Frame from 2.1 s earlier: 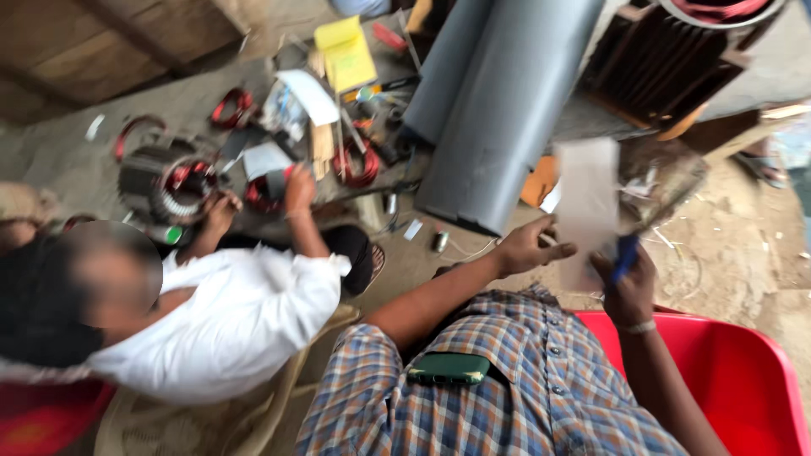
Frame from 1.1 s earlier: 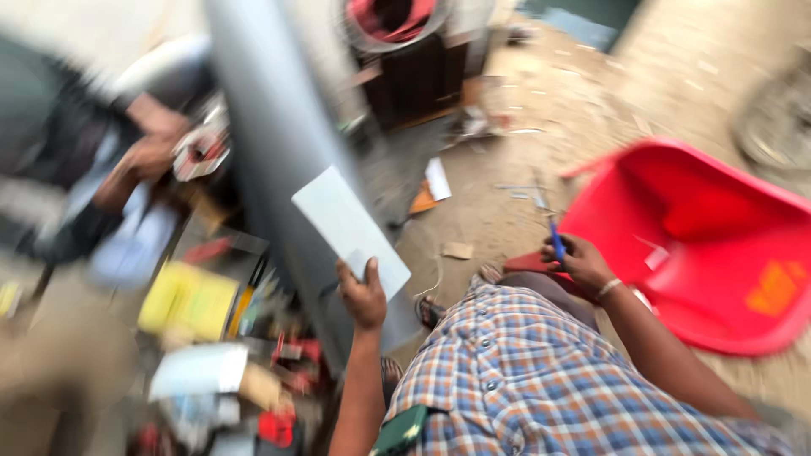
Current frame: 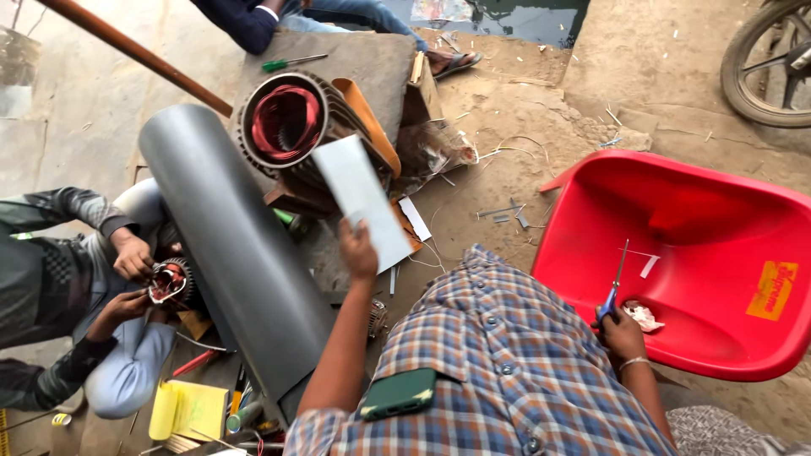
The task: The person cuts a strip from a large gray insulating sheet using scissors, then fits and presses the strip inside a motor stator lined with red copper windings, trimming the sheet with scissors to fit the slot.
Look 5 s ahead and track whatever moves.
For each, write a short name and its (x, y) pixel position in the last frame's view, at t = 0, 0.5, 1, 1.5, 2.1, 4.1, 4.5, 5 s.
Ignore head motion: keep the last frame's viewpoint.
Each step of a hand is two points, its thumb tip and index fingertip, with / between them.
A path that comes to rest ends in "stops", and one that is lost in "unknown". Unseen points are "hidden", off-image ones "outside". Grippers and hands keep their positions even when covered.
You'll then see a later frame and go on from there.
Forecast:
large gray insulating sheet roll: (241, 253) (241, 253) (241, 253) (241, 253) (241, 253) (289, 236) (279, 196) (267, 190)
blue-handled scissors: (615, 289) (580, 256) (618, 253) (514, 175) (454, 29) hidden hidden (387, 50)
translucent white sheet piece: (362, 203) (426, 213) (394, 182) (451, 165) (415, 47) hidden hidden (377, 56)
left hand: (362, 222)/(356, 216) (403, 237)/(395, 230) (404, 218)/(394, 208) (457, 214)/(455, 201) (402, 170)/(401, 162) (260, 297)/(225, 310) (286, 297)/(279, 295) (299, 241)/(279, 268)
right hand: (595, 300)/(591, 305) (564, 278)/(564, 273) (610, 275)/(603, 276) (510, 214)/(515, 199) (444, 62)/(453, 50) (423, 28)/(414, 15) (325, 205)/(351, 226) (324, 220)/(334, 238)

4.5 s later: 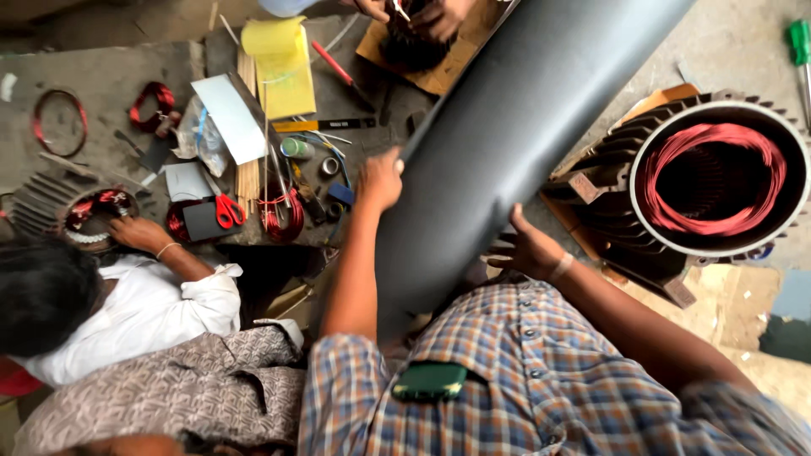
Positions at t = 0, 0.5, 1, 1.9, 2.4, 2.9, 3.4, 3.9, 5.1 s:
large gray insulating sheet roll: (520, 127) (528, 118) (542, 119) (499, 181) (521, 105) (343, 115) (333, 149) (342, 159) (422, 197)
blue-handled scissors: hidden (744, 239) (744, 239) (744, 239) (744, 239) (744, 239) (744, 239) (744, 239) (793, 250)
left hand: (401, 166)/(401, 152) (466, 177)/(431, 142) (456, 188)/(447, 164) (536, 271)/(581, 238) (346, 152)/(353, 113) (257, 166)/(276, 138) (336, 221)/(342, 191) (362, 221)/(345, 210) (424, 253)/(362, 245)
right hand: (515, 204)/(493, 218) (496, 214)/(477, 206) (515, 241)/(495, 220) (525, 169)/(513, 130) (515, 130)/(513, 68) (459, 121)/(447, 55) (456, 191)/(417, 168) (519, 254)/(507, 232) (749, 228)/(764, 222)

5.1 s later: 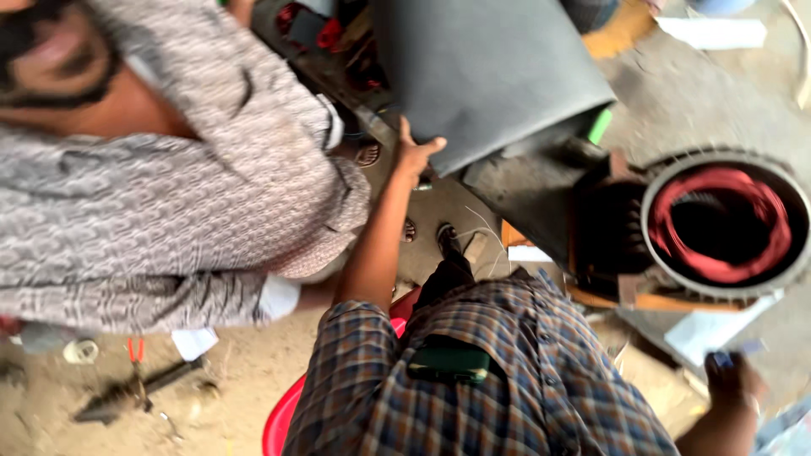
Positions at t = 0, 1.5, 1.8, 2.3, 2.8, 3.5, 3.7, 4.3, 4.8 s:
large gray insulating sheet roll: (488, 70) (513, 63) (521, 64) (521, 63) (517, 59) (508, 38) (507, 33) (501, 27) (499, 19)
blue-handled scissors: (732, 357) (499, 172) (487, 159) (488, 153) (487, 152) (482, 130) (481, 132) (477, 128) (473, 112)
left hand: (449, 136)/(408, 104) (461, 119)/(434, 91) (465, 117)/(433, 87) (465, 118)/(433, 89) (462, 119)/(429, 89) (456, 102)/(428, 71) (455, 101)/(425, 72) (448, 96)/(416, 69) (447, 89)/(415, 60)
right hand: (710, 328)/(726, 338) (525, 191)/(510, 208) (507, 184)/(496, 201) (508, 179)/(498, 196) (507, 175)/(497, 193) (505, 152)/(496, 175) (504, 156)/(495, 178) (500, 149)/(492, 172) (498, 141)/(492, 163)

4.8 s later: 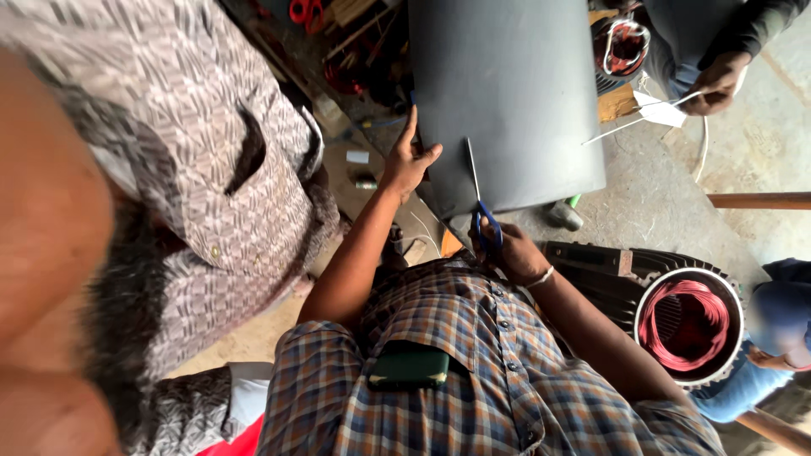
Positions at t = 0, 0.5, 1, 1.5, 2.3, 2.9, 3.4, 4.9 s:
large gray insulating sheet roll: (504, 99) (509, 85) (514, 83) (502, 81) (491, 87) (498, 83) (495, 80) (476, 47)
blue-handled scissors: (479, 203) (486, 197) (506, 192) (499, 182) (472, 170) (474, 152) (471, 146) (558, 73)
left hand: (440, 147)/(411, 104) (443, 150)/(416, 108) (462, 141)/(434, 94) (458, 118)/(427, 74) (425, 107)/(402, 76) (428, 107)/(401, 68) (427, 100)/(400, 62) (417, 90)/(396, 57)
right hand: (487, 222)/(472, 235) (496, 208)/(480, 230) (516, 209)/(502, 237) (510, 199)/(494, 221) (485, 184)/(471, 207) (487, 166)/(474, 193) (485, 156)/(470, 179) (556, 84)/(531, 110)

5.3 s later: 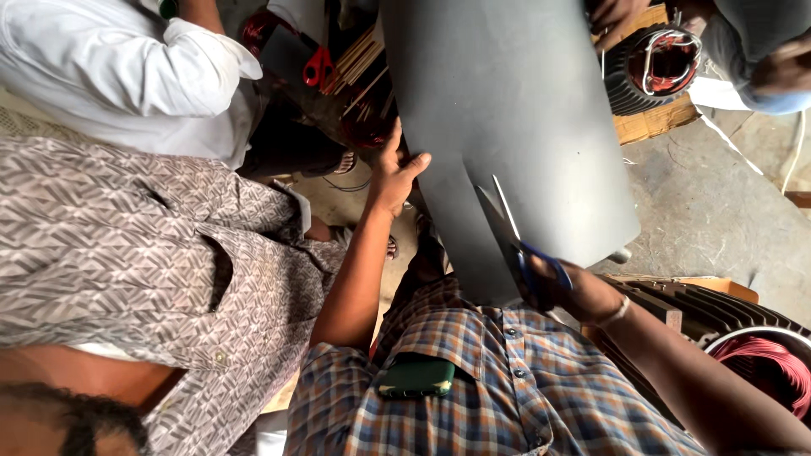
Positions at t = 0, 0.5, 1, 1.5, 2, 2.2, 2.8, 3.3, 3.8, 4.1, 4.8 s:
large gray insulating sheet roll: (507, 133) (523, 137) (523, 137) (526, 138) (531, 137) (533, 132) (531, 128) (526, 127) (524, 121) (532, 112) (538, 99)
blue-handled scissors: (517, 241) (488, 187) (492, 186) (493, 192) (494, 182) (494, 168) (493, 158) (490, 159) (486, 162) (484, 138) (484, 118)
gray insulating strip: (471, 241) (474, 236) (480, 235) (481, 237) (484, 231) (487, 226) (493, 220) (489, 218) (483, 217) (493, 210) (490, 192)
left hand: (427, 157)/(402, 116) (443, 166)/(410, 123) (447, 168)/(414, 126) (437, 132)/(407, 95) (444, 138)/(412, 100) (446, 136)/(413, 99) (439, 109)/(406, 77) (440, 119)/(404, 87) (426, 91)/(393, 66) (435, 97)/(399, 70) (433, 71)/(393, 47)
right hand: (537, 256)/(523, 278) (496, 199)/(493, 218) (502, 201)/(490, 222) (505, 208)/(495, 225) (505, 194)/(498, 217) (508, 183)/(498, 203) (506, 173)/(498, 192) (500, 172)/(492, 192) (495, 175)/(490, 193) (498, 151)/(487, 168) (496, 130)/(497, 159)

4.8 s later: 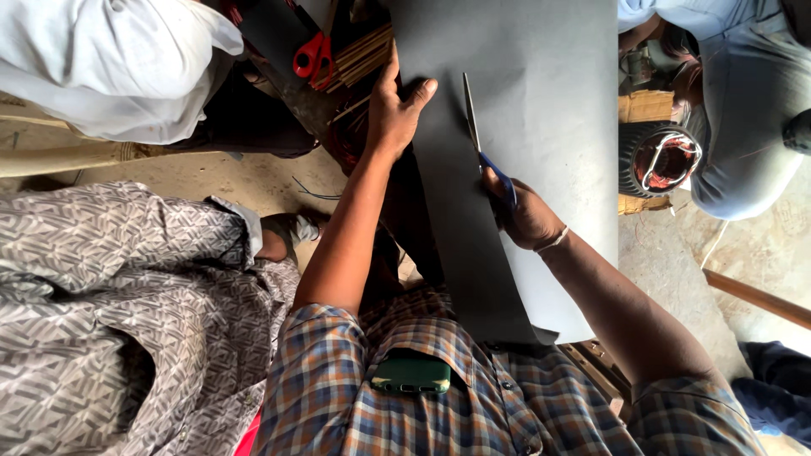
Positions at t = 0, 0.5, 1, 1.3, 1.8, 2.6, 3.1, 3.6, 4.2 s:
large gray insulating sheet roll: (539, 146) (541, 140) (544, 124) (552, 118) (554, 108) (551, 81) (559, 84) (561, 85) (564, 88)
blue-handled scissors: (480, 152) (478, 138) (484, 127) (485, 116) (486, 99) (484, 77) (477, 55) (474, 19) outside
gray insulating strip: (466, 228) (458, 208) (460, 191) (467, 188) (468, 175) (475, 155) (474, 141) (474, 119) (478, 108)
left hand: (437, 82)/(396, 37) (440, 94)/(400, 46) (437, 35)/(416, 5) (437, 40)/(412, 7) (447, 13)/outside (449, 21)/outside (453, 28)/outside (459, 18)/outside (463, 16)/outside
right hand: (491, 170)/(483, 198) (490, 155)/(476, 185) (492, 142)/(484, 173) (494, 134)/(488, 166) (497, 116)/(486, 150) (490, 92)/(489, 122) (485, 66)/(482, 97) (483, 27)/(474, 61) outside/(477, 35)

